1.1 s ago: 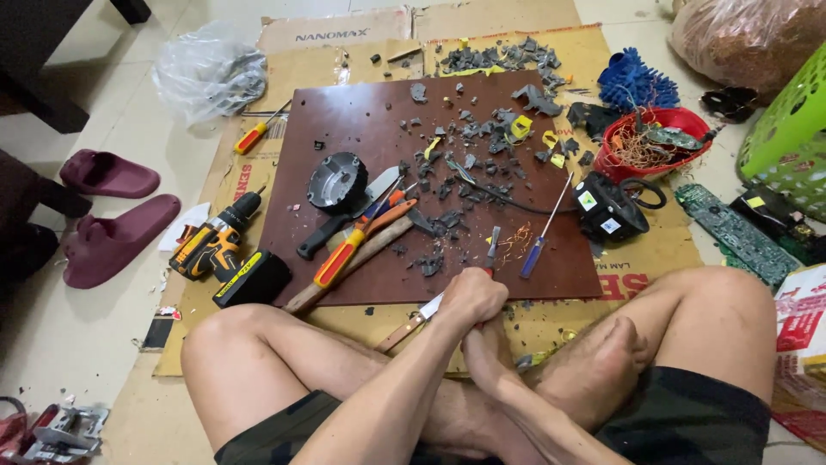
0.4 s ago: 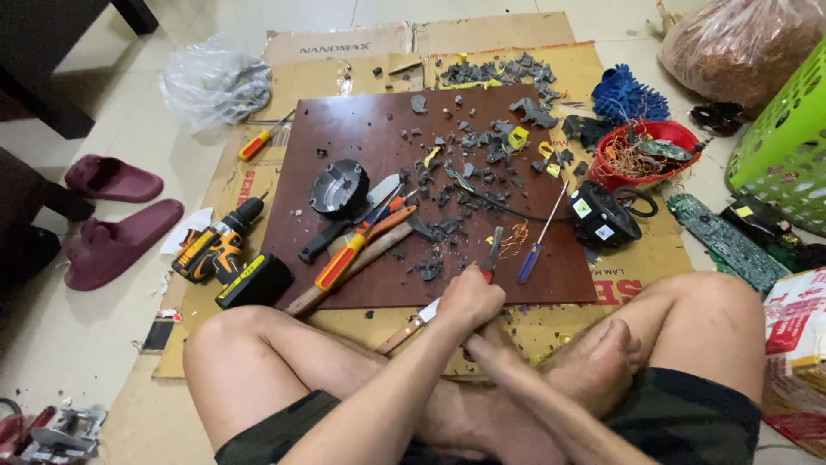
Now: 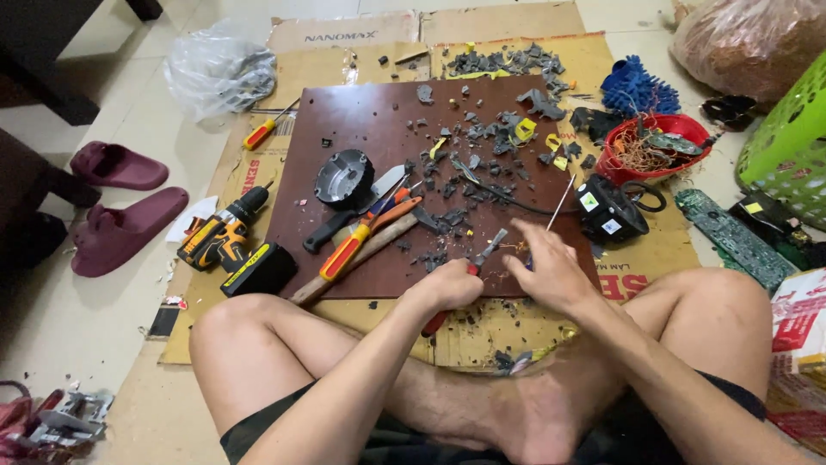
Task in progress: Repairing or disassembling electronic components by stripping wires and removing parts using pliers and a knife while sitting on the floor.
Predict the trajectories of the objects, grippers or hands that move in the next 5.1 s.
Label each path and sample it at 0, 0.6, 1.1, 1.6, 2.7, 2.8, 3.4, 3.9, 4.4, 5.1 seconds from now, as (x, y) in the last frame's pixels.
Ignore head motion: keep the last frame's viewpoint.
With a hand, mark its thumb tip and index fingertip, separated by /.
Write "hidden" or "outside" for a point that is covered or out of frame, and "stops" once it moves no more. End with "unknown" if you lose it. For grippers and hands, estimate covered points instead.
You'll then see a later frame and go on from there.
red and black handled pliers: (469, 273) (416, 230) stops
small piece with copper wire: (518, 245) (513, 236) (491, 245) (487, 251) (493, 260) (491, 259) (499, 260) (500, 268) (493, 254) (512, 229)
left hand: (475, 289)/(475, 280) (453, 229)/(445, 223) (496, 253)/(490, 246) (487, 248)/(487, 252) (483, 275)/(485, 277) (490, 276)/(484, 262) (494, 279)/(496, 279) (494, 277)/(500, 278) (487, 257)/(488, 268) (482, 251)/(489, 257)
right hand: (508, 262)/(512, 222) (522, 247)/(513, 248) (501, 254)/(488, 251) (500, 260)/(482, 259) (510, 255)/(505, 255) (509, 252)/(504, 255) (511, 249)/(514, 235) (508, 276)/(512, 265) (500, 266)/(509, 267) (525, 239)/(530, 236)

